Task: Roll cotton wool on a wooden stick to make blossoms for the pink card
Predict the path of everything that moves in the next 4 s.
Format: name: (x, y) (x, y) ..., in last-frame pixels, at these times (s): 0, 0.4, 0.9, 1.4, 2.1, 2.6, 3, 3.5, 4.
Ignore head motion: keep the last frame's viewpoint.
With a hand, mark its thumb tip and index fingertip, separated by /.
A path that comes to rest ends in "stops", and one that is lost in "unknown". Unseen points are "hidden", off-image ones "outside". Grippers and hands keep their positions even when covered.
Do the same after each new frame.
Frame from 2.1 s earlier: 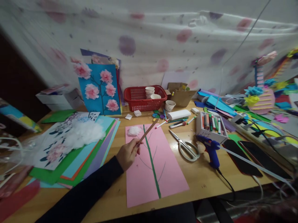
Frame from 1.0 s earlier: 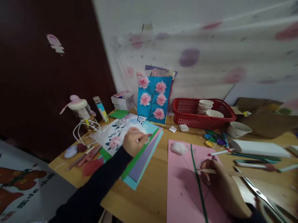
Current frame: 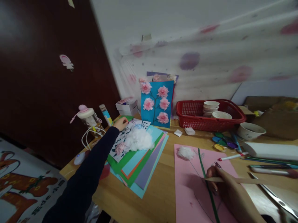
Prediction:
flat wooden stick: (235, 180) (232, 183) (225, 183) (222, 185) (222, 184) (234, 185) (228, 185) (227, 185) (232, 181)
small white cotton tuft: hidden (170, 154) (196, 182) (196, 187) (199, 187) (200, 187) (198, 189) (196, 189) (186, 173)
left hand: (129, 123)/(128, 123) (170, 152)/(167, 143) (198, 184)/(193, 168) (201, 191)/(195, 174) (207, 195)/(199, 175) (204, 191)/(197, 174) (204, 193)/(197, 175) (201, 189)/(197, 174) (187, 172)/(182, 157)
right hand: (214, 164)/(211, 183) (216, 165)/(200, 175) (209, 169)/(206, 176) (207, 169)/(203, 176) (207, 170)/(205, 176) (219, 168)/(213, 170) (214, 169)/(207, 172) (212, 169)/(207, 174) (219, 165)/(213, 173)

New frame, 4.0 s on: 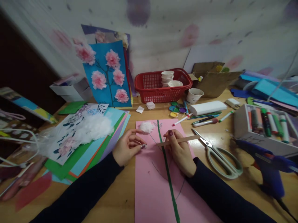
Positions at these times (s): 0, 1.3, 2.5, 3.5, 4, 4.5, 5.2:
flat wooden stick: (178, 141) (160, 133) (165, 130) (168, 130) stops
small white cotton tuft: (144, 146) (144, 129) (143, 129) hidden hidden hidden hidden
left hand: (144, 146)/(140, 133) (141, 130)/(144, 117) (139, 128)/(144, 118) (80, 122)/(79, 118) (77, 121)/(77, 121) unknown
right hand: (169, 131)/(166, 138) (151, 130)/(154, 134) (158, 126)/(160, 131) (165, 124)/(161, 130) stops

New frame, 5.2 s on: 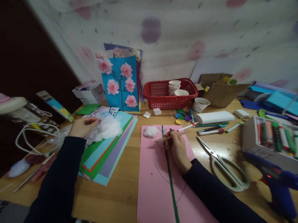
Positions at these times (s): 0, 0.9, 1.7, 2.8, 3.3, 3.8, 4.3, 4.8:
flat wooden stick: (171, 137) (168, 142) (169, 140) (171, 140) (169, 141) (172, 140) (169, 142) (169, 142)
small white cotton tuft: (99, 123) (151, 147) (153, 148) (153, 145) (153, 147) (154, 146) (152, 150) (150, 150)
left hand: (100, 122)/(98, 121) (153, 149)/(152, 144) (153, 147)/(152, 147) (155, 148)/(154, 150) (156, 149)/(154, 150) (155, 148)/(154, 150) (157, 150)/(155, 152) (158, 155)/(156, 150)
right hand: (170, 130)/(166, 136) (165, 134)/(162, 143) (163, 134)/(160, 143) (171, 131)/(167, 139) (168, 133)/(164, 142) (174, 131)/(169, 139) (168, 134)/(165, 142) (168, 133)/(164, 143)

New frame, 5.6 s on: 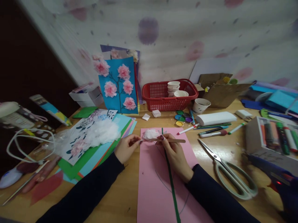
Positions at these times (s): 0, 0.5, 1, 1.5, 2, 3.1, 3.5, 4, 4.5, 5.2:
small white cotton tuft: hidden hidden hidden hidden hidden (148, 145) (152, 151) (148, 150) stops
left hand: (143, 141)/(142, 142) (144, 138)/(147, 139) (145, 138)/(148, 138) (139, 137)/(146, 135) (134, 139)/(138, 135) (148, 146)/(147, 147) (151, 153)/(151, 153) (148, 152)/(147, 146) (150, 155)/(149, 146) (151, 154)/(151, 145)
right hand: (163, 137)/(160, 140) (161, 138)/(157, 141) (157, 140)/(152, 142) (157, 137)/(154, 140) (166, 134)/(161, 138) (165, 138)/(160, 144) (163, 139)/(160, 145) (167, 138)/(162, 143) (166, 138)/(162, 145) (165, 139)/(162, 146)

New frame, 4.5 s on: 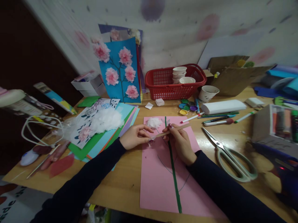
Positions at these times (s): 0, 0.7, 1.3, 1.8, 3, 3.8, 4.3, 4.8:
flat wooden stick: (171, 131) (172, 131) (172, 128) (171, 128) (165, 125) (174, 127) stops
small white cotton tuft: (152, 139) (151, 138) (146, 129) (151, 126) (152, 124) hidden hidden hidden
left hand: (152, 141)/(152, 133) (154, 139)/(154, 132) (146, 131)/(146, 123) (149, 128)/(154, 118) (148, 126)/(155, 117) (101, 109)/(102, 104) (92, 116)/(96, 112) (96, 118)/(99, 115)
right hand: (169, 125)/(164, 131) (168, 126)/(165, 132) (170, 124)/(164, 129) (167, 125)/(162, 129) (160, 124)/(159, 128) (174, 120)/(166, 127) (173, 121)/(166, 129) (171, 122)/(165, 131)

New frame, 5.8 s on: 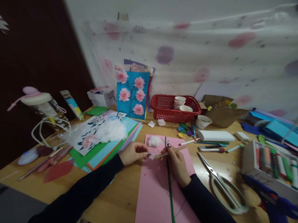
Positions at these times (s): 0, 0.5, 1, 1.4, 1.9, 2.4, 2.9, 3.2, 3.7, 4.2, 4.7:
flat wooden stick: (169, 152) (169, 155) (170, 154) (176, 149) (171, 149) (169, 149) (166, 149) (163, 147) (172, 146) (177, 147) (174, 148)
small white cotton tuft: (151, 157) (154, 162) (154, 161) (150, 150) (153, 145) (154, 144) (151, 145) hidden hidden hidden hidden
left hand: (151, 156)/(149, 153) (154, 160)/(154, 161) (157, 160)/(154, 163) (150, 150)/(150, 148) (150, 146)/(153, 146) (152, 145)/(154, 145) (150, 152)/(151, 141) (150, 156)/(149, 140) (150, 157)/(149, 141) (108, 117)/(110, 118) (104, 116)/(102, 116)
right hand: (168, 145)/(163, 153) (167, 146)/(163, 156) (167, 147)/(162, 155) (174, 143)/(169, 148) (167, 146)/(163, 148) (164, 147)/(160, 148) (163, 147)/(159, 148) (160, 145)/(158, 148) (171, 141)/(168, 149) (178, 141)/(171, 147) (176, 141)/(169, 148)

